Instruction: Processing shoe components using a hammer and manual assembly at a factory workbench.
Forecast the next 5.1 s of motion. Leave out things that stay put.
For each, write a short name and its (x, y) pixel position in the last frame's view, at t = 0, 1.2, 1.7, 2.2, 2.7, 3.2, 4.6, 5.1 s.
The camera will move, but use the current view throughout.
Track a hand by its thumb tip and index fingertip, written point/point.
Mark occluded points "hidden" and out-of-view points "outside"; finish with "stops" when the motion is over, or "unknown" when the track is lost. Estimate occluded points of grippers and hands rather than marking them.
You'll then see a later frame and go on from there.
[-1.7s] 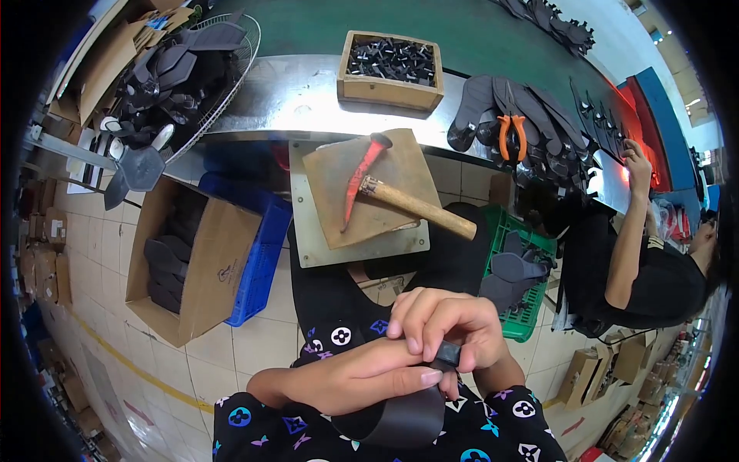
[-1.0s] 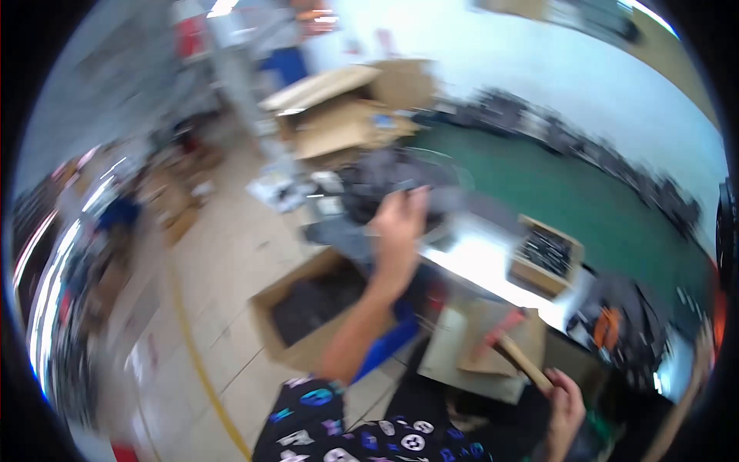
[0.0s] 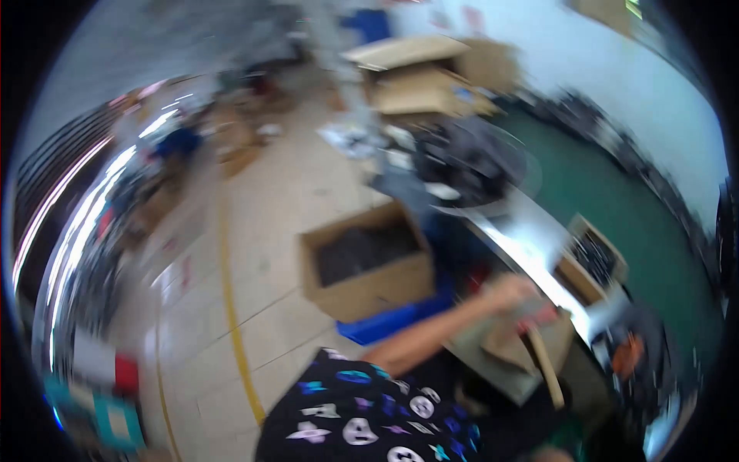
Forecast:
red-headed hammer with wooden handle: (539, 350) (564, 401) outside outside outside (590, 455) (606, 416) (590, 324)
black heeled shoe sole: hidden hidden hidden (529, 348) (526, 349) (526, 349) (526, 349) (515, 357)
small black heel tip with pin: hidden hidden hidden hidden hidden (605, 289) (547, 410) (567, 321)
left hand: (535, 294)/(535, 300) (601, 291)/(605, 281) (692, 357)/(695, 351) (568, 306)/(574, 303) (586, 255)/(588, 255) (607, 281)/(609, 282) (539, 410)/(551, 395) (558, 323)/(563, 307)
right hand: (655, 428)/(659, 411) (540, 413)/(572, 409) (511, 459)/(516, 454) (527, 456)/(526, 449) (534, 454)/(530, 449) (569, 423)/(576, 411) (545, 415)/(550, 407) (567, 335)/(570, 330)

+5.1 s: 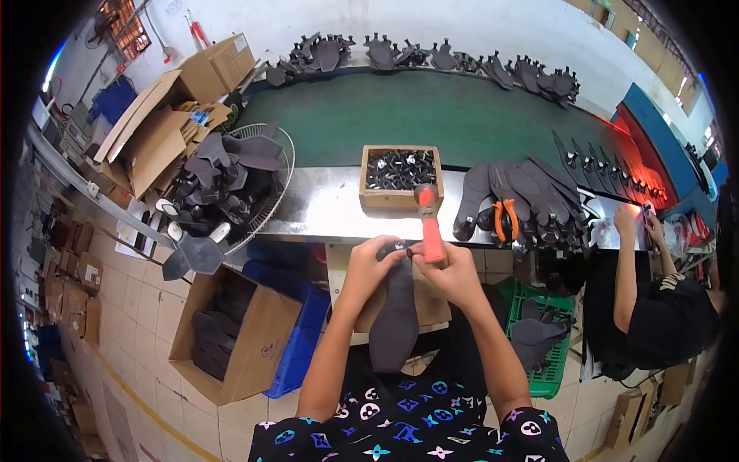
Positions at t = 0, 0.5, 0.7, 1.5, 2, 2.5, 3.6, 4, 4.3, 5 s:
red-headed hammer with wooden handle: (432, 237) (405, 263) (394, 276) (420, 286) (413, 289) (474, 279) (414, 306) stops
black heeled shoe sole: (396, 310) (404, 327) (404, 325) (404, 328) (406, 329) (409, 336) outside (431, 450) (444, 382) (189, 207)
small black heel tip with pin: (409, 251) hidden hidden hidden hidden (402, 292) (459, 432) hidden hidden hidden
left hand: (403, 256)/(396, 239) (395, 276)/(394, 258) (395, 278)/(394, 255) (398, 277)/(400, 261) (400, 286)/(377, 234) (402, 303)/(404, 288) (438, 449)/(429, 448) (440, 420)/(446, 409) (424, 384)/(441, 368) (185, 179)/(180, 177)
right hand: (420, 261)/(419, 253) (411, 271)/(406, 260) (416, 278)/(405, 265) (424, 309)/(428, 271) (426, 313)/(426, 279) (464, 301)/(467, 266) (464, 442)/(448, 419) (444, 410)/(429, 399) (475, 359)/(467, 344) (592, 204)/(599, 209)

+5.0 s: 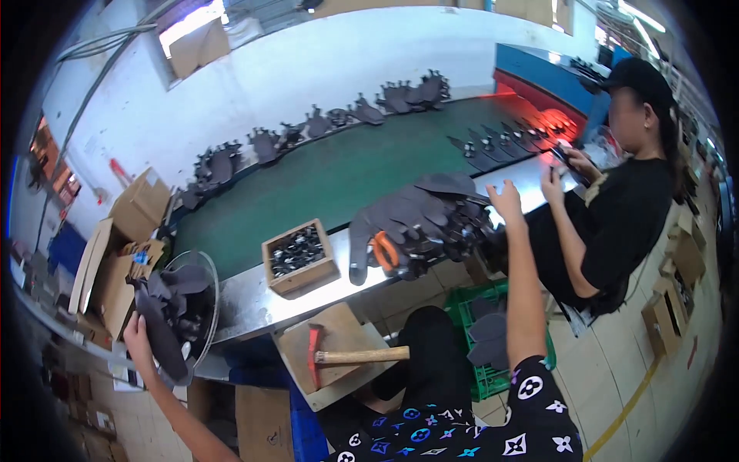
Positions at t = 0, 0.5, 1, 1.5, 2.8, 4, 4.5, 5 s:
red-headed hammer with wooden handle: (343, 357) (343, 357) (405, 366) (487, 363) (390, 327) (391, 333) (384, 340) (381, 341)
black heeled shoe sole: hidden (296, 297) (317, 387) (326, 363) stops
small black heel tip with pin: hidden hidden hidden hidden (327, 359) (331, 376) (324, 375) (335, 377)
left hand: (152, 312)/(149, 311) (326, 325)/(280, 270) (290, 351)/(275, 335) (298, 257)/(293, 249) (315, 366)/(259, 316) (333, 393)/(298, 404) (324, 388)/(261, 364) (343, 398)/(311, 400)
right hand: (494, 188)/(505, 187) (310, 284)/(282, 279) (425, 367)/(418, 346) (467, 371)/(465, 364) (334, 371)/(330, 344) (348, 387)/(344, 366) (339, 387)/(338, 367) (338, 385)/(336, 369)

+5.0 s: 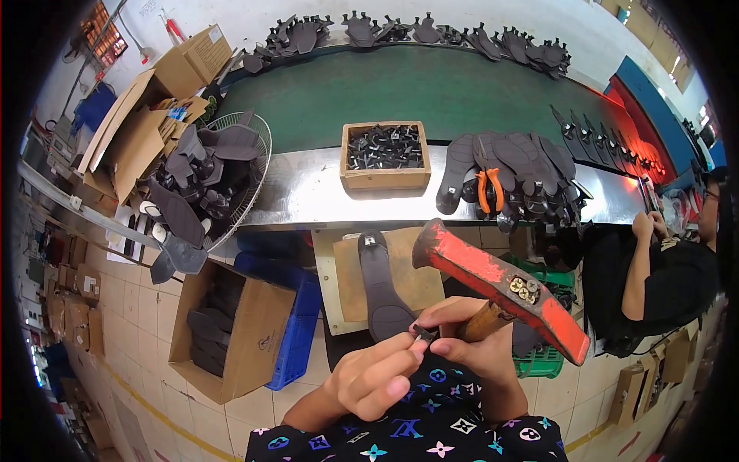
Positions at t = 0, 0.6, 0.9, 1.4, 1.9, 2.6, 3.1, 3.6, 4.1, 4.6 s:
red-headed hammer with wooden handle: (501, 306) (406, 233) (392, 244) (381, 262) (382, 260) (417, 284) (469, 273) (430, 248) (406, 283) (406, 283)
black heeled shoe sole: (380, 289) (390, 303) (398, 311) (402, 312) (400, 313) (397, 313) (393, 310) (407, 362) (420, 416) (397, 329)
small black heel tip with pin: (425, 335) (380, 246) hidden hidden hidden hidden (380, 257) (411, 317) (439, 368) hidden
left hand: (413, 357)/(405, 372) (382, 254)/(376, 238) (383, 264)/(378, 251) (388, 268)/(380, 250) (383, 265)/(382, 246) (386, 269)/(382, 245) (389, 280)/(347, 222) (407, 330)/(407, 319) (438, 388)/(455, 392) (346, 282)/(357, 284)
right hand: (427, 346)/(425, 322) (392, 247)/(393, 236) (391, 256)/(387, 243) (400, 268)/(390, 253) (396, 267)/(389, 251) (418, 313)/(421, 274) (452, 315)/(449, 275) (445, 283)/(441, 250) (464, 370)/(419, 378) (479, 302)/(461, 276)

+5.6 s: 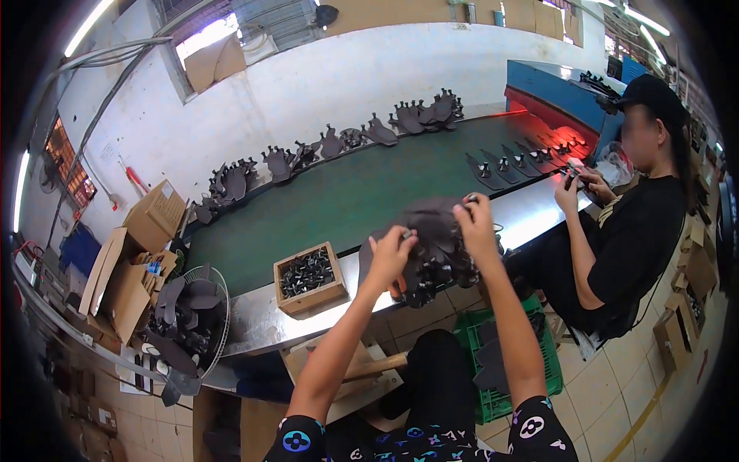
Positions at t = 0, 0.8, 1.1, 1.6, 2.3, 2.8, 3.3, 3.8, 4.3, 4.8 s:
red-headed hammer with wooden handle: (360, 370) (360, 370) (360, 370) (409, 376) (474, 378) (459, 359) (426, 329) (410, 345) (396, 341) (340, 303)
black heeled shoe sole: (439, 210) (437, 217) (400, 216) (273, 375) (317, 386) (310, 369) (310, 369) (310, 369) (310, 369) (327, 380)
small black heel tip with pin: hidden hidden hidden hidden hidden hidden (348, 369) (346, 399) (343, 393) (324, 333)
left hand: (413, 241)/(406, 236) (182, 336)/(176, 326) (194, 318)/(181, 308) (338, 373)/(317, 314) (312, 338)/(296, 324) (288, 271)/(285, 271) (327, 384)/(339, 377) (339, 407)/(331, 403) (344, 401)/(329, 395) (314, 338)/(302, 332)
right hand: (455, 210)/(460, 212) (474, 243)/(476, 246) (428, 227)/(436, 229) (341, 365)/(324, 358) (450, 389)/(455, 384) (433, 368)/(430, 372) (367, 366)/(358, 353) (355, 395)/(345, 381) (345, 397)/(341, 380) (333, 340)/(329, 330)

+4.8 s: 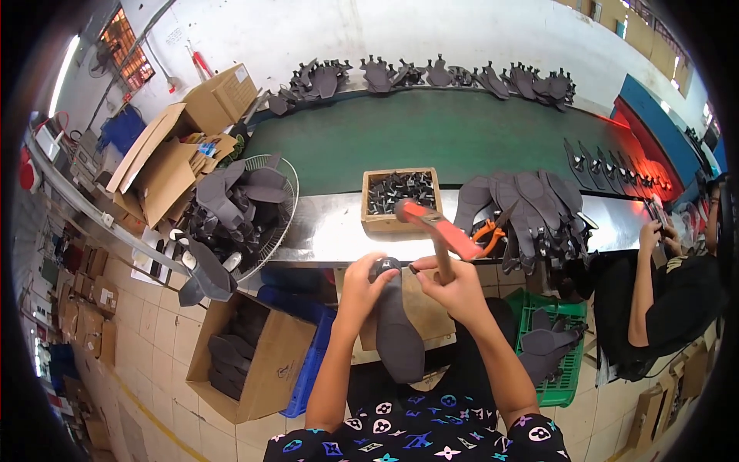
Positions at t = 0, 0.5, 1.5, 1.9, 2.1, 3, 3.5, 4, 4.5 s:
red-headed hammer with wooden handle: (440, 240) (403, 284) (503, 316) (509, 315) (447, 307) (418, 311) stops
black heeled shoe sole: (395, 321) (417, 338) (414, 340) (414, 337) (416, 337) (426, 455) outside (270, 189) (247, 178)
small black heel tip with pin: (413, 268) (410, 276) (403, 288) (406, 287) (404, 287) (460, 425) outside hidden hidden
left hand: (393, 269)/(381, 258) (402, 295)/(396, 280) (405, 303)/(394, 268) (407, 306)/(382, 258) (405, 308)/(401, 286) (447, 434)/(460, 447) outside (221, 227)/(225, 229) (359, 249)/(348, 222)
right hand: (422, 279)/(420, 266) (416, 294)/(409, 282) (455, 349)/(460, 310) (460, 345)/(459, 314) (451, 331)/(447, 302) (468, 436)/(446, 418) outside (506, 282)/(510, 266) (540, 216)/(545, 226)

